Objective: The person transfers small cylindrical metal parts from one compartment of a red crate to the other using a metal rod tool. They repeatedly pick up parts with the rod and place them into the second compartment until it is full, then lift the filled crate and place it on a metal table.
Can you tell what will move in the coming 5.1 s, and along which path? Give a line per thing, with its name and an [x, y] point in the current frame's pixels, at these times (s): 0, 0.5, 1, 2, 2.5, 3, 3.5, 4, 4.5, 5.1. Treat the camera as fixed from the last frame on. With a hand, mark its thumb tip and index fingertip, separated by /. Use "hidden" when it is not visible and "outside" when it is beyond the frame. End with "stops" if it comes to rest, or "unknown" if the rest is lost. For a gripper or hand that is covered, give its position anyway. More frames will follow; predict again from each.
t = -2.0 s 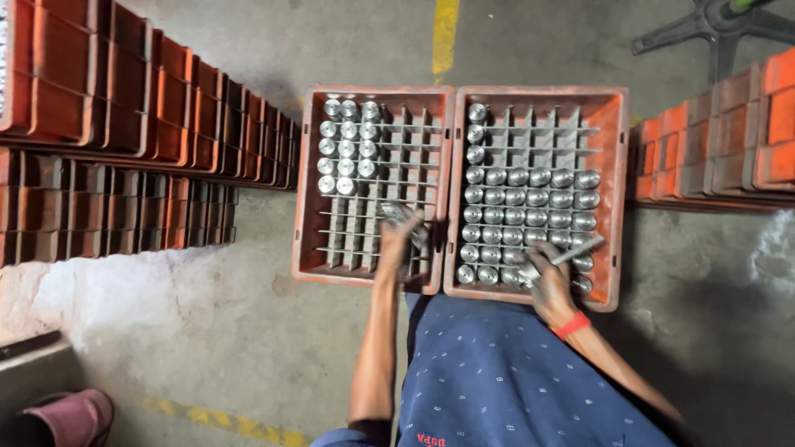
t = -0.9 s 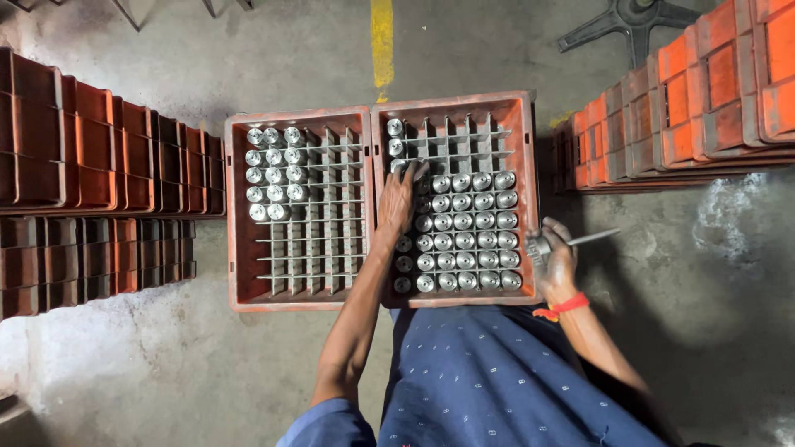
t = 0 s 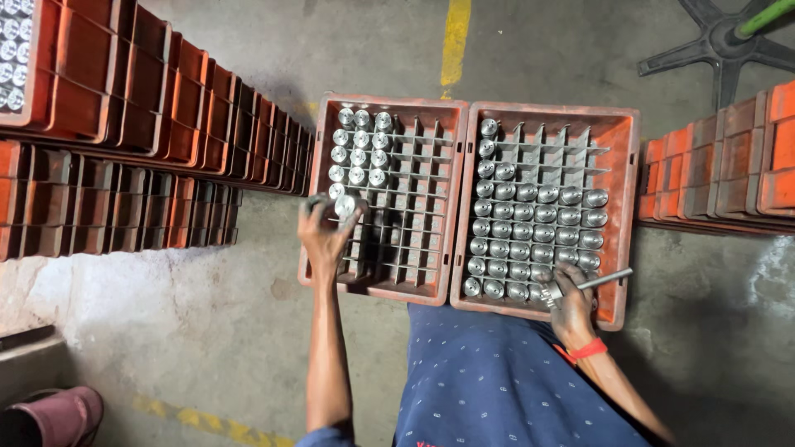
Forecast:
metal rod gauge tool: [584, 286] [553, 255] [599, 258] [587, 278] [556, 270] [562, 272] [616, 263] [647, 279] [608, 288] [561, 271]
cylindrical metal part: [347, 207] [500, 284] [528, 276] [527, 174] stops
cylindrical metal part: [337, 191] [337, 191] [337, 191] [336, 192] [406, 235] [523, 300] [562, 285] [550, 176] stops
cylindrical metal part: [378, 178] [378, 178] [378, 178] [378, 178] [378, 178] [378, 178] [378, 178] [378, 178] [376, 179] [454, 241]
left hand: [361, 212]/[336, 201] [502, 291]/[499, 277] [537, 292]/[521, 263] [346, 189]/[327, 173] [430, 238]/[421, 244] [532, 316]/[529, 298] [568, 305]/[557, 278] [517, 193]/[542, 167] [387, 179]/[363, 163] [477, 242]/[469, 245]
right hand: [557, 270]/[556, 262] [520, 250]/[519, 241] [570, 246]/[570, 236] [558, 265]/[557, 255] [525, 266]/[523, 257] [526, 265]/[524, 257] [587, 252]/[586, 242] [619, 259]/[620, 249] [582, 270]/[582, 261] [530, 264]/[528, 254]

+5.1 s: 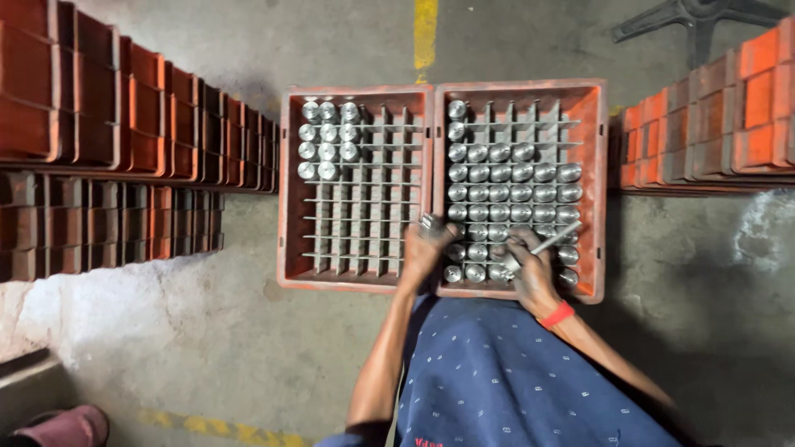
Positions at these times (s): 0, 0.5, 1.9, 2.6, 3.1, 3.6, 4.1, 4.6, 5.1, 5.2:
metal rod gauge tool: [542, 247] [545, 248] [572, 257] [537, 238] [620, 228] [619, 256] [594, 262] [558, 254] [532, 240] [536, 239]
cylindrical metal part: [431, 227] [512, 275] [548, 151] stops
cylindrical metal part: [327, 170] [327, 170] [329, 170] [491, 274] [516, 227] [565, 159] stops
cylindrical metal part: [307, 170] [307, 170] [307, 170] [307, 170] [307, 170] [307, 170] [311, 170] [353, 207] [495, 265] [502, 267]
left hand: [455, 227]/[448, 229] [524, 292]/[512, 268] [340, 178]/[318, 156] [499, 284]/[493, 271] [524, 242]/[503, 222] [533, 185]/[547, 157] [321, 161]/[296, 149] [375, 201]/[369, 203] [509, 275]/[495, 250] [518, 278]/[500, 259]
right hand: [511, 243]/[508, 234] [513, 244]/[509, 235] [545, 245]/[545, 236] [504, 238]/[501, 229] [589, 214]/[589, 204] [588, 240]/[589, 230] [565, 249]/[565, 240] [527, 246]/[524, 237] [500, 230]/[499, 224] [502, 236]/[499, 230]

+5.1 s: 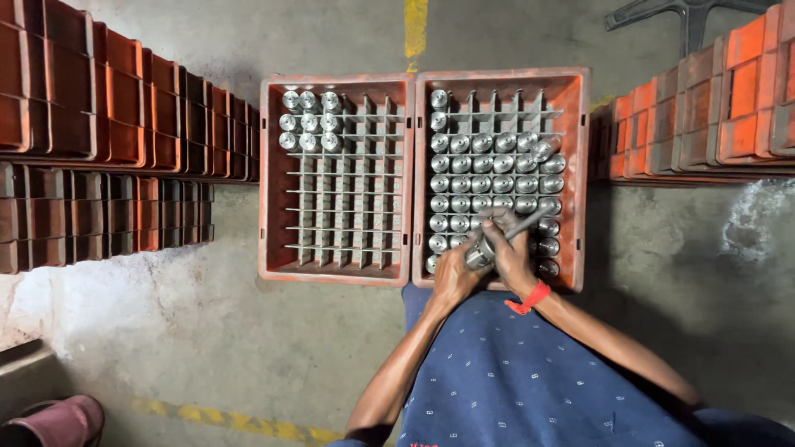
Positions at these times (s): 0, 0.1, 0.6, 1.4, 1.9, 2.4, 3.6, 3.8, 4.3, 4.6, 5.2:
metal rod gauge tool: [514, 231] [519, 230] [588, 209] [558, 189] [548, 240] [519, 219] [580, 237] [577, 247] [542, 247] [517, 221] [538, 217]
cylindrical metal part: [477, 256] [484, 258] [460, 126] stops
cylindrical metal part: [330, 142] [330, 142] [330, 142] [330, 142] [338, 143] [441, 231] [486, 121] stops
cylindrical metal part: [308, 142] [308, 142] [308, 142] [308, 142] [308, 142] [308, 142] [308, 142] [308, 140] [308, 174] [443, 236] [503, 250]
left hand: [492, 266]/[478, 241] [501, 269]/[484, 250] [451, 141]/[451, 108] [360, 186]/[355, 175] [351, 149]/[327, 126] [461, 237]/[444, 214] [418, 135]/[413, 115] [325, 137]/[296, 122] [344, 176]/[328, 173] [457, 240]/[440, 220] [515, 269]/[500, 246]
right hand: [483, 221]/[481, 216] [485, 228]/[482, 221] [558, 194]/[559, 184] [535, 165]/[534, 162] [520, 225]/[522, 215] [488, 214]/[488, 203] [550, 222]/[553, 212] [549, 232]/[551, 224] [513, 237]/[512, 229] [486, 219]/[485, 208] [509, 215]/[506, 204]

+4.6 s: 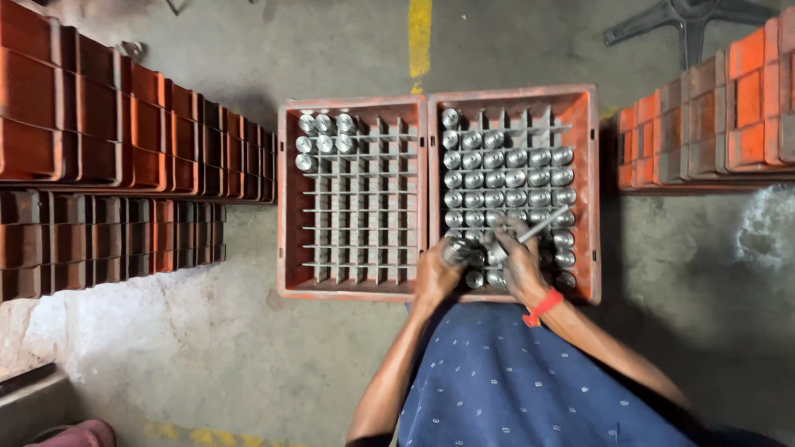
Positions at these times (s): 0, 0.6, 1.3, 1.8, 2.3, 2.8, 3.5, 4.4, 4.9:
metal rod gauge tool: [528, 235] [549, 230] [615, 247] [586, 255] [545, 248] [539, 249] [599, 249] [565, 270] [531, 243]
cylindrical metal part: [456, 251] [516, 264] [518, 138] stops
cylindrical metal part: [304, 161] [304, 161] [304, 161] [305, 163] [375, 212] [503, 276] [472, 118] stops
cylindrical metal part: [344, 143] [344, 143] [344, 143] [344, 143] [344, 143] [344, 143] [344, 143] [346, 178] [493, 272]
left hand: [469, 255]/[451, 235] [528, 282]/[512, 259] [474, 171]/[487, 142] [311, 161]/[300, 150] [398, 209]/[391, 213] [517, 289]/[500, 257] [457, 138]/[465, 108] [362, 181]/[345, 170] [503, 287]/[495, 270]
right hand: [497, 233]/[496, 223] [520, 229]/[517, 218] [588, 230]/[589, 222] [558, 242]/[559, 233] [516, 245]/[512, 235] [504, 243]/[501, 237] [574, 232]/[575, 224] [538, 258]/[536, 249] [498, 239]/[497, 233]

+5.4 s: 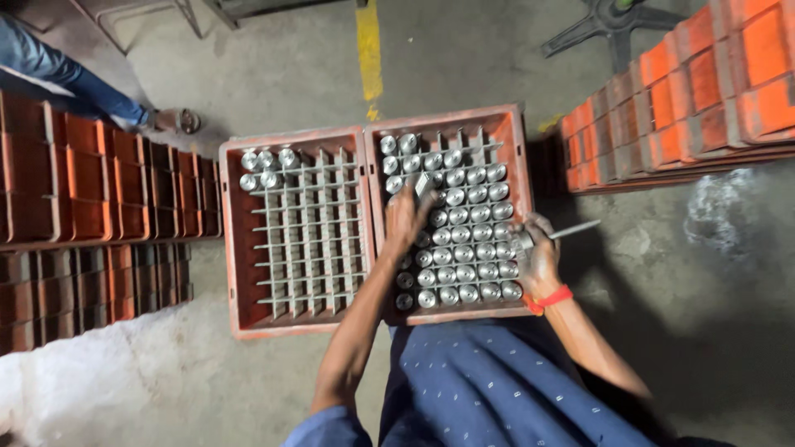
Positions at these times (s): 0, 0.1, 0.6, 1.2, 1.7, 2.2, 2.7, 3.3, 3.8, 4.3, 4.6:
metal rod gauge tool: [555, 235] [554, 243] [538, 272] [511, 273] [484, 256] [568, 242] [548, 264] [527, 282] [487, 249] [497, 256] [574, 243]
cylindrical metal part: [424, 185] [425, 148] [431, 142] stops
cylindrical metal part: [268, 180] [268, 180] [268, 180] [290, 229] [450, 287] [439, 198] [452, 139] stops
cylindrical metal part: [248, 183] [248, 183] [248, 183] [248, 183] [248, 183] [248, 183] [248, 183] [253, 184] [406, 270] [464, 291] [464, 182]
left hand: [438, 190]/[418, 167] [427, 164]/[413, 136] [319, 193]/[298, 165] [292, 240]/[290, 218] [461, 296]/[450, 274] [453, 210]/[433, 185] [420, 176]/[420, 157] [236, 172]/[217, 160] [424, 271]/[407, 249] [478, 310]/[471, 295] [469, 196]/[456, 172]
right hand: [526, 222]/[526, 214] [527, 230]/[527, 221] [512, 261]/[511, 251] [484, 268]/[482, 259] [453, 254]/[454, 247] [540, 228]/[541, 217] [519, 253]/[519, 244] [502, 274]/[500, 265] [457, 250]/[455, 240] [470, 259]/[466, 250] [543, 229]/[544, 220]

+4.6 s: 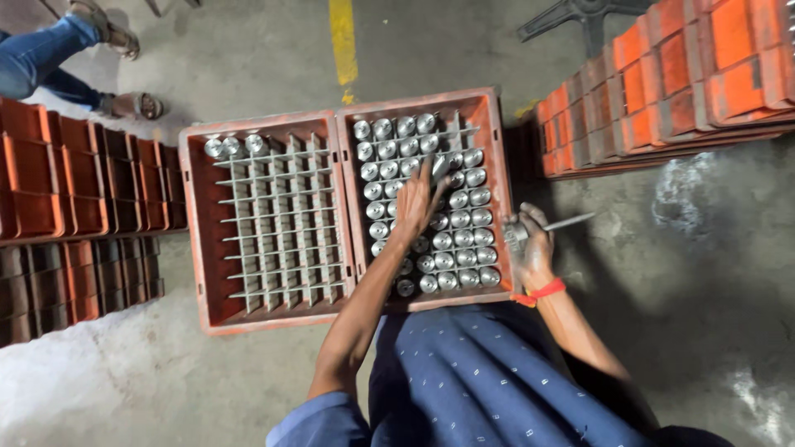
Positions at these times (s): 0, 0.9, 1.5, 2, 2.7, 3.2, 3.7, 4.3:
metal rod gauge tool: [549, 227] [523, 269] [478, 247] [466, 247] [544, 242] [529, 259] [505, 266] [462, 232]
cylindrical metal part: [440, 168] [451, 141] stops
cylindrical metal part: [255, 144] [264, 142] [362, 234] [434, 278] [444, 123] [450, 119] stops
cylindrical metal part: [231, 147] [231, 147] [231, 147] [231, 147] [231, 147] [231, 147] [239, 146] [415, 268]
left hand: [445, 182]/[431, 158] [281, 139]/[249, 130] [386, 233]/[379, 239] [447, 290]/[439, 276] [438, 145]/[447, 105] [253, 148]/[215, 135] [256, 147]/[224, 131] [425, 276]/[414, 260]
right hand: [519, 214]/[520, 205] [499, 258]/[497, 248] [449, 245]/[446, 236] [431, 247]/[428, 242] [518, 228]/[518, 219] [503, 250]/[502, 242] [480, 257]/[478, 248] [429, 235]/[427, 226]

